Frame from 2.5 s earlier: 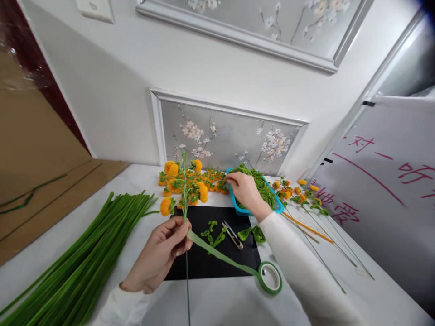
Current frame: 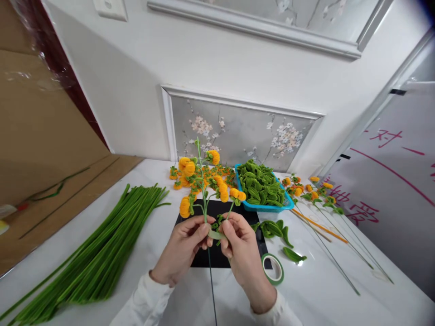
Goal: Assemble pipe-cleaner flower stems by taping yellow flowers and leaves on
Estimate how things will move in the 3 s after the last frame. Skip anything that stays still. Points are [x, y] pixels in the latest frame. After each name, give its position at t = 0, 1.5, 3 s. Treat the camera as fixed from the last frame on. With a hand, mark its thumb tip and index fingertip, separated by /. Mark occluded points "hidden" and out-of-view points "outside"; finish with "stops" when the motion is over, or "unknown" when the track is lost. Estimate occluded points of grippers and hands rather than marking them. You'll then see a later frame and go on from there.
small sprig of yellow buds: [236, 198] [223, 205] [237, 202]
left hand: [212, 224]/[215, 223] [212, 231]/[210, 234] [211, 226]/[212, 225]
right hand: [224, 220]/[223, 219] [216, 225]/[218, 220] [226, 234]/[228, 217]

